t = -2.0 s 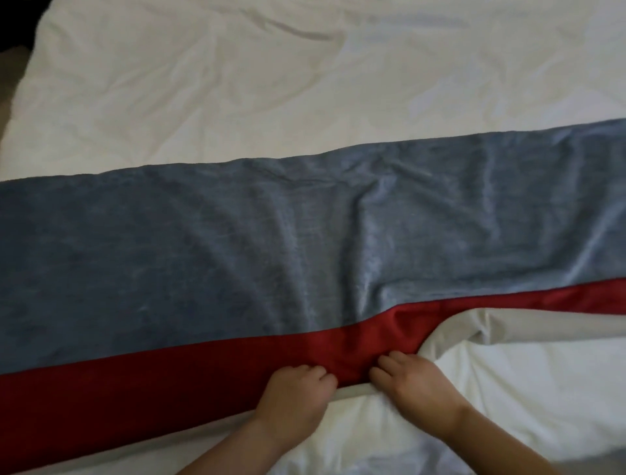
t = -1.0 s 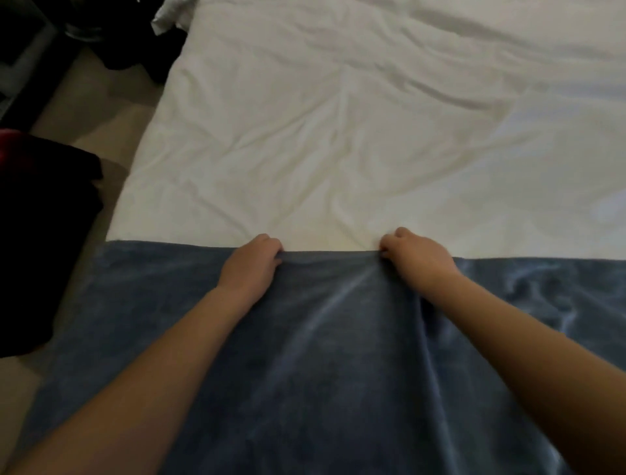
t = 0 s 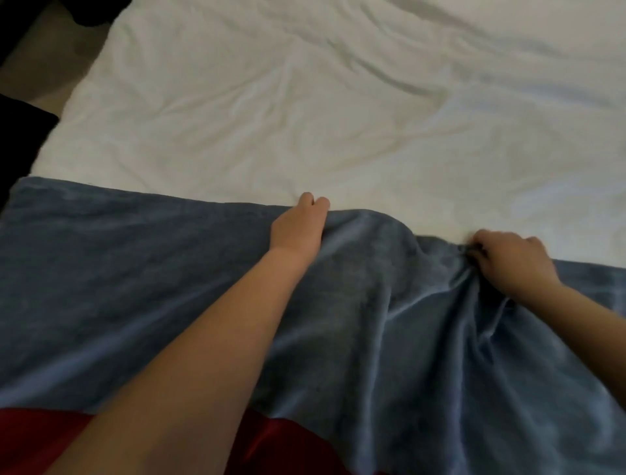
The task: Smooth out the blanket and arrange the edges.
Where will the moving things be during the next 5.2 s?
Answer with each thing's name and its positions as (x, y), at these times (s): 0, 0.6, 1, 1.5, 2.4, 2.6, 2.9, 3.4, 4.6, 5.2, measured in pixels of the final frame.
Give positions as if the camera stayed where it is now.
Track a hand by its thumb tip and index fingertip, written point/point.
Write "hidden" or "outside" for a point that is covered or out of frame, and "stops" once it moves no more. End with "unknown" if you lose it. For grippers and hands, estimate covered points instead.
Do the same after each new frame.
blue-gray blanket with red stripe: (337, 333) (296, 351) (227, 366) (215, 394) (400, 428) (419, 442) (443, 453) (557, 463) outside outside
left hand: (316, 221)/(319, 210) (251, 296)/(250, 279) outside outside outside outside outside outside outside outside
right hand: (474, 246)/(480, 249) (318, 319)/(311, 294) outside outside outside outside outside outside outside outside

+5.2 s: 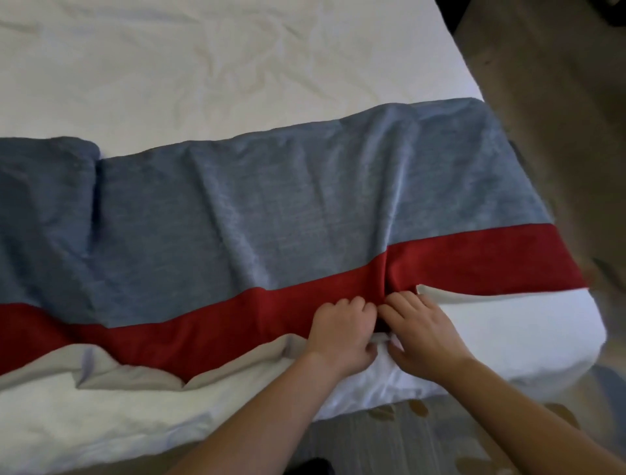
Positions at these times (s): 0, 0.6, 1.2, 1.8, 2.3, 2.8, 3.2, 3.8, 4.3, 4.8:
blue-gray blanket with red stripe: (279, 240) (331, 234) (422, 228) (412, 221) (415, 218) (451, 201) (448, 203) (407, 212) (414, 235) (423, 248)
left hand: (378, 340)/(367, 322) (453, 329)/(457, 320) (551, 326)/(562, 328) (517, 199)/(505, 199) (420, 132)/(413, 131) (456, 116)/(452, 121) (458, 117)/(451, 113) (490, 155)/(461, 147) (540, 331)/(520, 302) (530, 351)/(538, 347)
right hand: (393, 347)/(386, 325) (498, 321)/(490, 309) (598, 323)/(582, 303) (575, 249)/(564, 249) (457, 131)/(447, 118) (493, 116)/(491, 118) (492, 114)/(486, 114) (487, 158)/(484, 135) (541, 332)/(535, 304) (578, 333)/(578, 330)

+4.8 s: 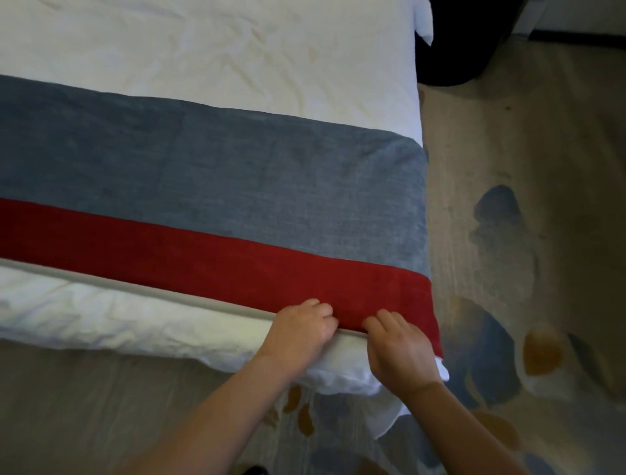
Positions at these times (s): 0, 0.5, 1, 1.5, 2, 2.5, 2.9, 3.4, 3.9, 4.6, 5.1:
blue-gray blanket with red stripe: (215, 206) (157, 198) (80, 190) (24, 177) outside outside outside outside outside outside outside
left hand: (317, 347)/(322, 343) (275, 310)/(274, 296) (73, 286)/(84, 283) (39, 275)/(46, 275) outside outside outside outside outside outside outside
right hand: (383, 348)/(374, 341) (297, 321)/(308, 300) (122, 289)/(124, 281) (40, 285)/(51, 275) outside outside outside outside outside outside outside

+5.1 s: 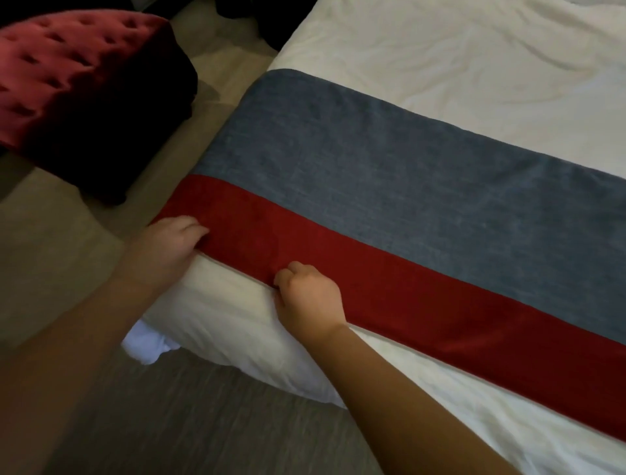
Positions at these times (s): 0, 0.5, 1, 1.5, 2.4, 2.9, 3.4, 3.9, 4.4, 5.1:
blue-gray blanket with red stripe: (406, 230) (405, 236) (428, 243) (469, 261) (606, 314) outside outside outside outside outside
left hand: (183, 247)/(194, 233) (202, 265)/(206, 255) (321, 325)/(315, 331) (459, 396)/(480, 402) outside outside outside outside outside outside
right hand: (287, 286)/(280, 285) (289, 307)/(281, 300) (360, 363)/(360, 351) (559, 421)/(547, 411) outside outside outside outside outside outside

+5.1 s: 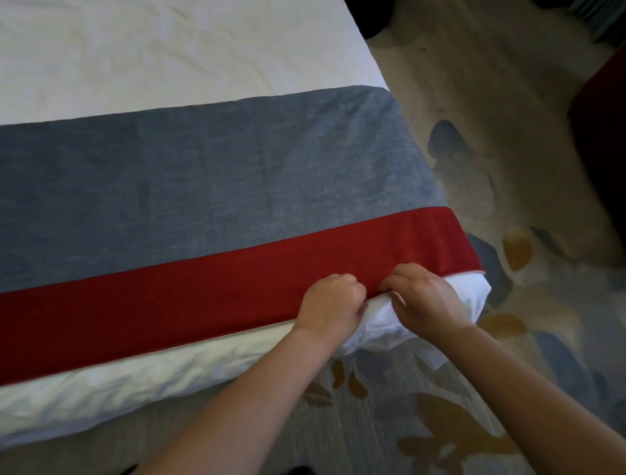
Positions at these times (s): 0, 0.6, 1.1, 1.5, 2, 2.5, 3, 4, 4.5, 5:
blue-gray blanket with red stripe: (230, 220) (249, 219) (182, 241) (182, 241) (217, 230) (152, 236) (90, 248) outside (16, 253) (56, 250)
left hand: (365, 295)/(360, 296) (407, 308)/(412, 310) (271, 187)/(262, 178) (129, 139)/(137, 140) (134, 112)/(135, 117) (61, 119)/(54, 128) outside outside outside outside
right hand: (403, 299)/(390, 293) (465, 302)/(454, 295) (353, 215)/(355, 194) (227, 146)/(229, 140) (227, 101)/(230, 103) (153, 101)/(167, 112) (62, 118)/(71, 126) outside outside (2, 126)/(13, 123)

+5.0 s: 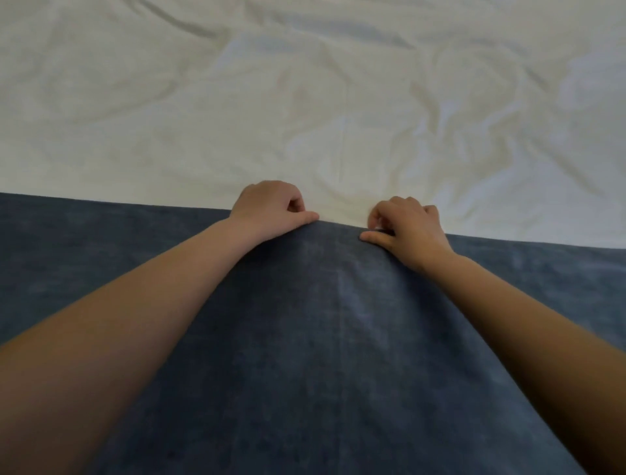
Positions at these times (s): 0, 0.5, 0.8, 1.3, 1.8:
blue-gray blanket with red stripe: (318, 343) (343, 345) (351, 345) (374, 346) (418, 348)
left hand: (319, 213)/(300, 216) (351, 212)/(336, 221) (359, 212)/(351, 219) (387, 219)/(381, 225) (453, 222)/(446, 230)
right hand: (359, 228)/(374, 227) (392, 221)/(402, 228) (406, 222)/(417, 230) (454, 227)/(467, 236) (518, 232)/(526, 242)

